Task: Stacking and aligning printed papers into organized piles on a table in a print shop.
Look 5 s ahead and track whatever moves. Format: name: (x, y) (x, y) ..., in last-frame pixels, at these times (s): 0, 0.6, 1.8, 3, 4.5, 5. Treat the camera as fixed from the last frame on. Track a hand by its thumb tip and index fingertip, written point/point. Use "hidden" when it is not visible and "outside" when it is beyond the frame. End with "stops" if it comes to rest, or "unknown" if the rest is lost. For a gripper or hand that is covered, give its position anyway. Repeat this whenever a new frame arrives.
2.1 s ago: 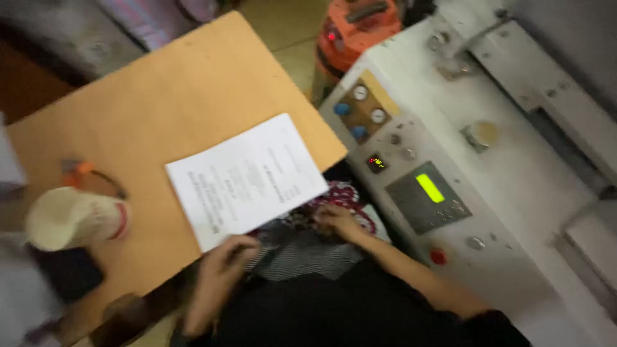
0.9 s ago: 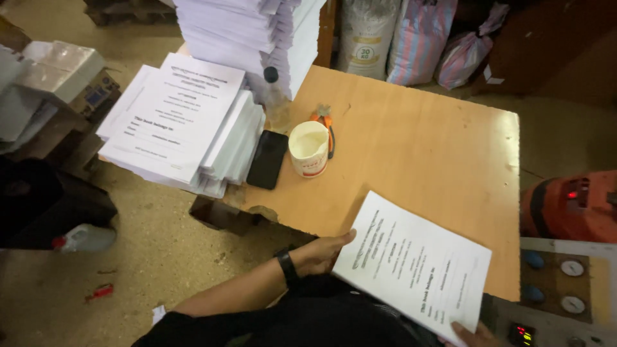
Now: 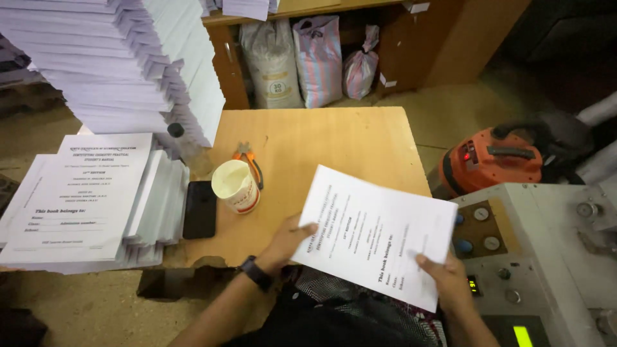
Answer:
bundle of printed white sheets: (376, 236) (367, 216) (370, 219) (383, 206) (385, 213) (376, 216)
left hand: (317, 226)/(321, 218) (325, 212)/(314, 193) (326, 219)/(308, 207) (330, 227)/(326, 202) (314, 206)/(308, 190) (322, 222)/(313, 204)
right hand: (417, 259)/(419, 244) (400, 228)/(422, 215) (404, 233)/(421, 227) (399, 202)/(402, 197) (413, 222)/(439, 214) (402, 231)/(412, 218)

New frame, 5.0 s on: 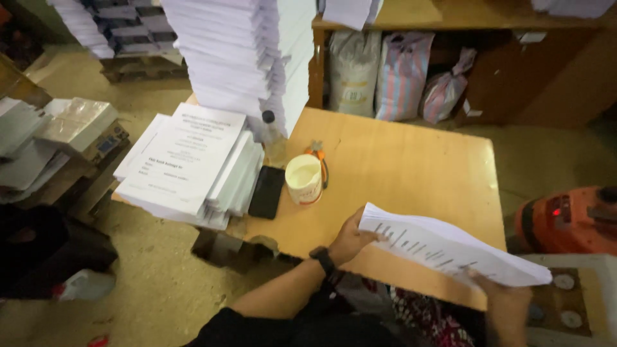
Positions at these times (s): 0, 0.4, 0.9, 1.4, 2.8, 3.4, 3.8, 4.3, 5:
bundle of printed white sheets: (445, 249) (448, 232) (430, 154) (432, 149) (429, 160) stops
bundle of printed white sheets: (186, 159) (186, 159) (186, 159) (186, 159) (186, 159) (181, 142) (264, 261) (407, 244) (405, 248)
left hand: (386, 238)/(381, 218) (382, 228)/(381, 207) (394, 162)/(377, 153) (395, 159)/(391, 143) (170, 204)/(191, 166) (151, 160)/(151, 161) (224, 228)/(251, 221) (385, 264)/(381, 235) (372, 251)/(380, 249)
right hand: (468, 272)/(483, 263) (466, 261)/(479, 251) (458, 172)/(481, 164) (434, 162)/(441, 140) (474, 248)/(462, 230) (407, 267)/(396, 268) (363, 328)/(373, 247) (437, 311)/(437, 292) (434, 288)/(438, 277)

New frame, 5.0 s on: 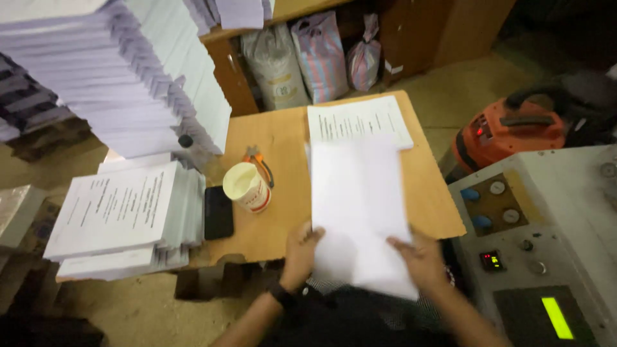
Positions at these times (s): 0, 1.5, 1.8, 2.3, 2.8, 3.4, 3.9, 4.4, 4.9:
bundle of printed white sheets: (359, 214) (358, 160) (359, 224) (364, 196) (376, 204) (381, 198) (378, 193) (373, 216) (371, 216)
left hand: (324, 230)/(330, 225) (320, 191)/(321, 183) (335, 246)/(346, 228) (290, 186)/(297, 176) (325, 204)/(307, 190) (326, 204)/(311, 195) (317, 208)/(311, 192) (339, 230)/(329, 218) (335, 229)/(327, 216)
right hand: (390, 240)/(392, 228) (402, 211)/(406, 183) (441, 229)/(401, 243) (416, 221)/(421, 200) (409, 209)/(423, 197) (410, 206)/(417, 194) (414, 204)/(418, 192) (386, 208)/(398, 181) (427, 211)/(441, 190)

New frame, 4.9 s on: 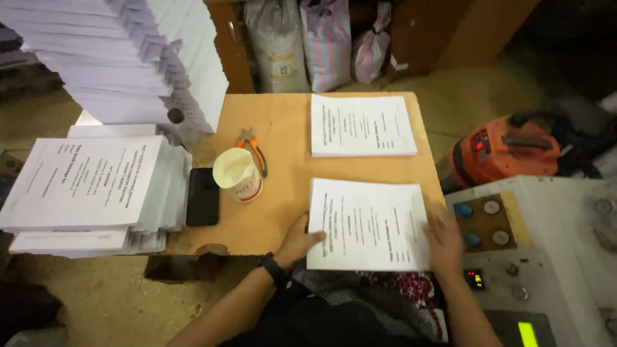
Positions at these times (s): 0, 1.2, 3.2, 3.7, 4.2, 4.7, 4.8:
bundle of printed white sheets: (368, 226) (367, 122) (364, 128) stops
bundle of printed white sheets: (85, 183) (85, 183) (80, 180) (16, 152) (368, 235) (386, 263) (389, 262)
left hand: (329, 235)/(321, 219) (315, 210)/(316, 203) (146, 179)/(130, 172) (43, 188)/(33, 186) (294, 250)/(301, 234) (316, 262)/(322, 263) (322, 259)/(328, 263)
right hand: (425, 227)/(443, 208) (375, 153)/(383, 150) (390, 208)/(379, 202) (371, 220)/(374, 212) (363, 311)/(342, 279) (395, 305)/(393, 289) (403, 307)/(401, 290)

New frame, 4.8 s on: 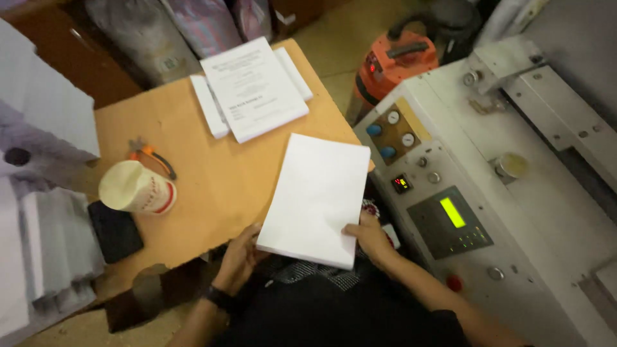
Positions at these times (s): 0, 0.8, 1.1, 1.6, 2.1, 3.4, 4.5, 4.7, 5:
bundle of printed white sheets: (314, 200) (326, 187) (284, 128) (230, 147) (246, 149) (257, 171) (268, 157) (259, 134) (241, 72)
left hand: (258, 226)/(267, 227) (303, 223)/(296, 216) (246, 189)/(241, 177) (232, 192)/(222, 181) (242, 187)/(230, 178) (193, 193)/(189, 182) (221, 188)/(208, 173) (212, 169)/(202, 157) (213, 101)/(198, 101)
right hand: (345, 232)/(340, 219) (345, 202)/(351, 190) (341, 162)/(342, 150) (301, 170)/(295, 163) (298, 170)/(299, 150) (318, 173)/(319, 156) (313, 158)/(317, 141) (301, 139)/(306, 118) (280, 73)/(294, 58)

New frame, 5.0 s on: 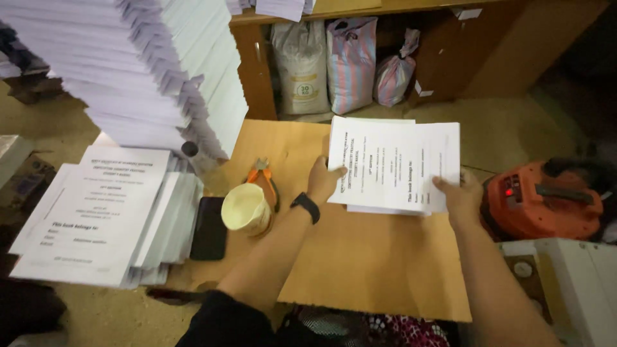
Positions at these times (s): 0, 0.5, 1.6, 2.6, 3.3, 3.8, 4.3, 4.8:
bundle of printed white sheets: (96, 214) (96, 214) (96, 214) (96, 214) outside (366, 285) (387, 329) (374, 231)
left hand: (348, 172)/(334, 163) (350, 161)/(336, 157) (347, 165)/(321, 156) (84, 287)/(97, 242) outside outside/(300, 305) outside/(344, 328) (345, 287)/(337, 255)
right hand: (429, 181)/(450, 172) (419, 166)/(435, 158) (430, 194)/(447, 175) (395, 299)/(404, 272) outside/(305, 314) outside (396, 344)/(398, 329) (427, 317)/(441, 297)

